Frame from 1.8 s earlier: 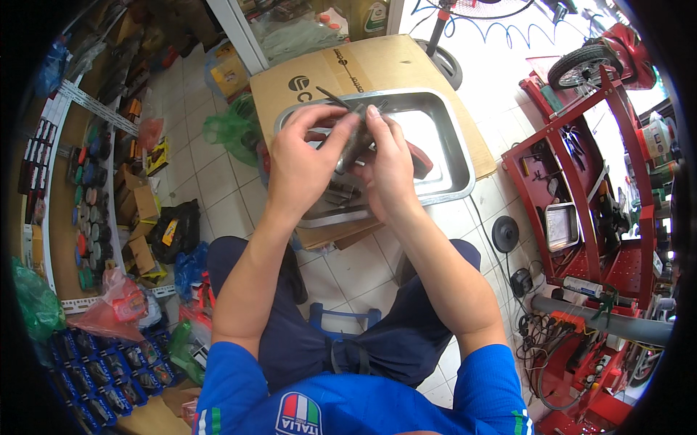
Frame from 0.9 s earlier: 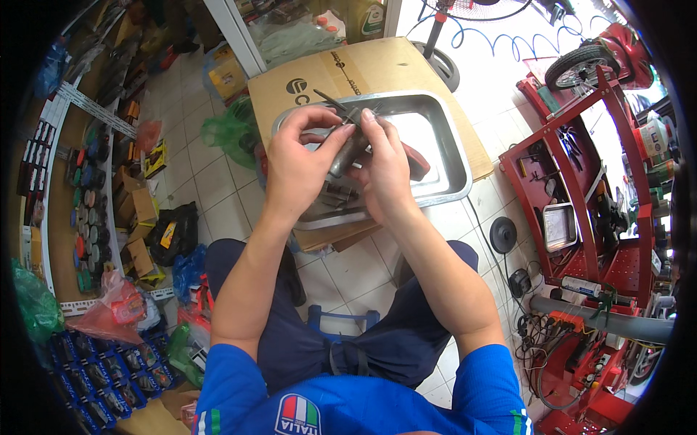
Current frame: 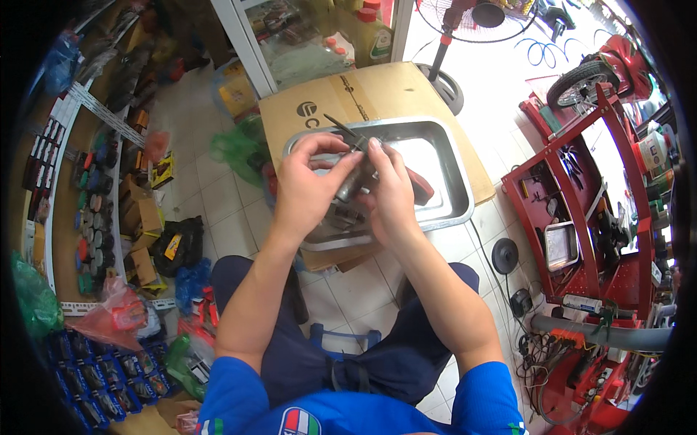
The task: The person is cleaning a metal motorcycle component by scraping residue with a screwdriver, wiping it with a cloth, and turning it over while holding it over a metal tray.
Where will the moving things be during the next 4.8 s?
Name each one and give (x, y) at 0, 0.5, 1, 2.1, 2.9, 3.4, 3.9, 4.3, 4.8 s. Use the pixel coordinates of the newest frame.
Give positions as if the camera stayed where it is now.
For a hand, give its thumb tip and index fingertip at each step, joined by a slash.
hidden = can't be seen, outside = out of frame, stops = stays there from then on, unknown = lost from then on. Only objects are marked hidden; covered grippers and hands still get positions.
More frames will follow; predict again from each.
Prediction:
cylindrical metal starter motor: (355, 174) (358, 178) (359, 180) (325, 141) (335, 145) (335, 145) (317, 143) (306, 140) (302, 142)
long screwdriver with red and black handle: (418, 186) (418, 186) (418, 186) (419, 134) (401, 211) (397, 211) (375, 199) (361, 202) (371, 187)
left hand: (354, 153)/(346, 147) (357, 158)/(349, 153) (346, 141)/(345, 135) (292, 116)/(322, 116) (315, 119)/(316, 110) (322, 122)/(317, 110) (312, 121)/(304, 111) (302, 119)/(291, 110) (300, 120)/(286, 113)
right hand: (375, 143)/(371, 144) (376, 147)/(374, 147) (371, 148)/(364, 148) (422, 158)/(441, 156) (402, 234)/(416, 216) (396, 235)/(411, 216) (403, 245)/(419, 222) (385, 260)/(404, 229) (405, 244)/(419, 222)

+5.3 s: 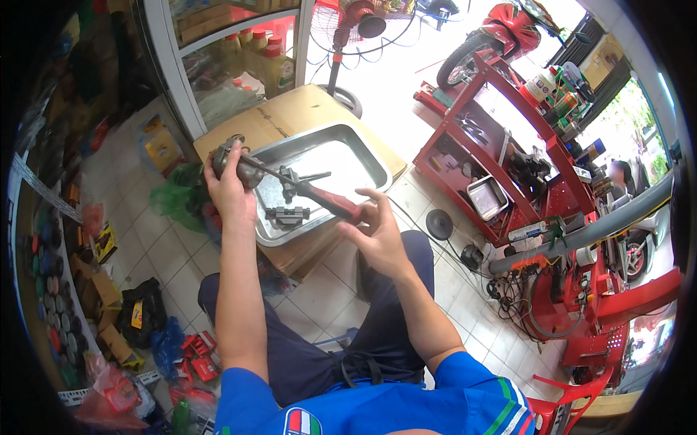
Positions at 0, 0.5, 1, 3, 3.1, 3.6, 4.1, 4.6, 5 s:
right hand: (347, 215)/(351, 197) (355, 208)/(348, 202) (358, 205)/(345, 206) (351, 213)/(339, 214) (352, 211)/(336, 219) (352, 208)/(333, 225) (348, 214)/(343, 207) (359, 207)/(342, 213) (342, 219)/(338, 203)

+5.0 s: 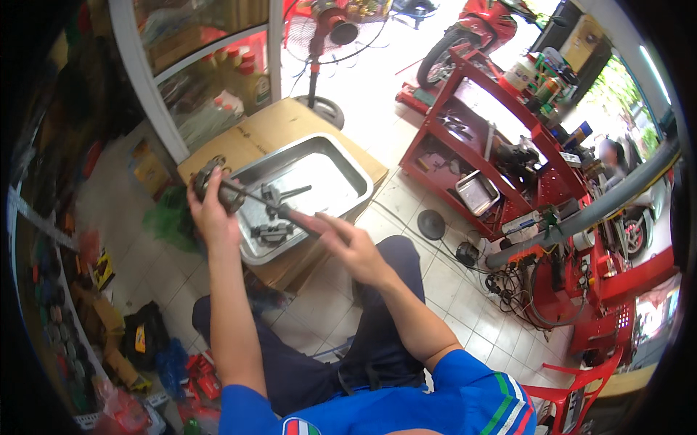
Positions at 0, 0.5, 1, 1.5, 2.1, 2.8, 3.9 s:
long screwdriver with red and black handle: (284, 211) (276, 214) (277, 209) (281, 218) (337, 188) (312, 193) (290, 204)
left hand: (217, 171)/(200, 168) (214, 172)/(201, 168) (213, 172)/(195, 169) (211, 167)/(198, 168) (162, 183)/(207, 160) (175, 188)/(207, 180) (170, 186)/(198, 179)
right hand: (322, 233)/(319, 217) (325, 220)/(318, 228) (316, 230)/(318, 219) (312, 245)/(315, 224) (362, 196)/(366, 184) (352, 204)/(334, 204) (330, 229)/(335, 205)

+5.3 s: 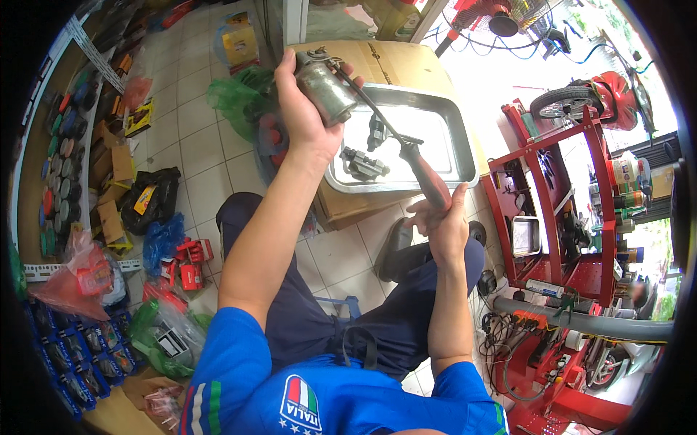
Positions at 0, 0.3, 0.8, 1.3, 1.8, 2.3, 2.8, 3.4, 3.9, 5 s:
cylindrical metal starter motor: (325, 89) (319, 88) (321, 87) (321, 90) (319, 88) stops
long screwdriver with red and black handle: (409, 151) (399, 149) (401, 151) (401, 154) (398, 156) (394, 147) (404, 145) (389, 149) (400, 153) (389, 158)
right hand: (464, 186)/(414, 197) (441, 187)/(436, 173) (450, 185)/(425, 182) (453, 186)/(411, 195) (453, 190)/(403, 202) (433, 192)/(419, 187) (426, 194)/(436, 172) (410, 210)/(426, 174) (449, 184)/(414, 181) (427, 189)/(398, 190)

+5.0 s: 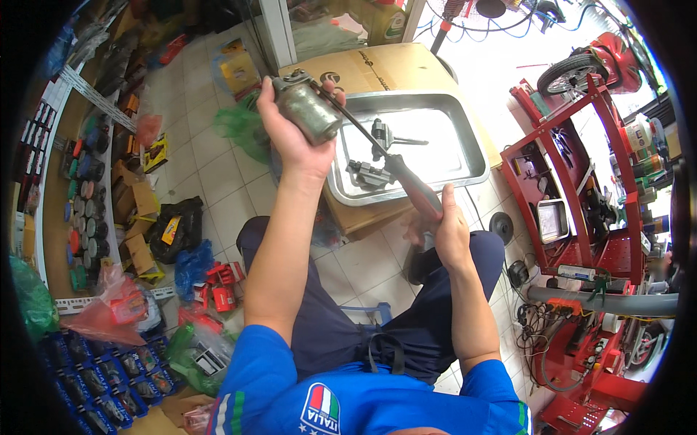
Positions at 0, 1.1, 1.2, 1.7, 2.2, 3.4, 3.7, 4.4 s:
long screwdriver with red and black handle: (394, 164) (393, 153) (394, 162) (400, 151) (391, 160) (416, 159) (408, 162) (399, 165)
left hand: (263, 82)/(303, 78) (261, 83)/(299, 78) (266, 83)/(303, 79) (264, 83)/(303, 82) (270, 84)/(306, 86) (262, 77)/(321, 81) (261, 84)/(315, 80) (265, 85)/(314, 80)
right hand: (435, 190)/(408, 195) (434, 191)/(418, 189) (442, 185)/(410, 199) (442, 189)/(428, 185) (417, 212)/(422, 182) (438, 205)/(426, 182) (428, 206)/(421, 183) (418, 208)/(414, 186)

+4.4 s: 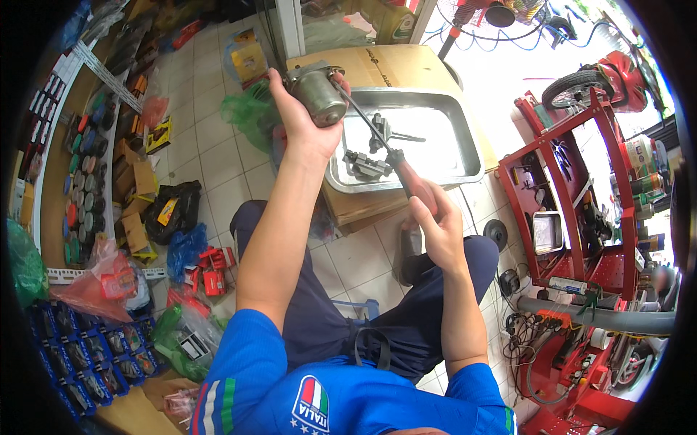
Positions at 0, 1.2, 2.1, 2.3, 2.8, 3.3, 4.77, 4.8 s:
cylindrical metal starter motor: (318, 94) (329, 93) (334, 88) (334, 89) (298, 83) (232, 70) (368, 105) (372, 105)
long screwdriver with red and black handle: (395, 158) (408, 156) (414, 151) (415, 153) (385, 144) (358, 130) (483, 105) (485, 106)
left hand: (273, 72)/(320, 72) (280, 64)/(334, 67) (279, 63)/(337, 62) (279, 61)/(337, 62) (253, 64)/(309, 60) (208, 56)/(251, 41) (358, 70)/(366, 79) (364, 71)/(365, 78)
right hand: (411, 200)/(409, 180) (421, 199)/(426, 180) (423, 195)/(434, 175) (422, 197)/(434, 174) (397, 196)/(416, 160) (352, 172)/(373, 151) (522, 134)/(499, 129) (522, 134)/(499, 130)

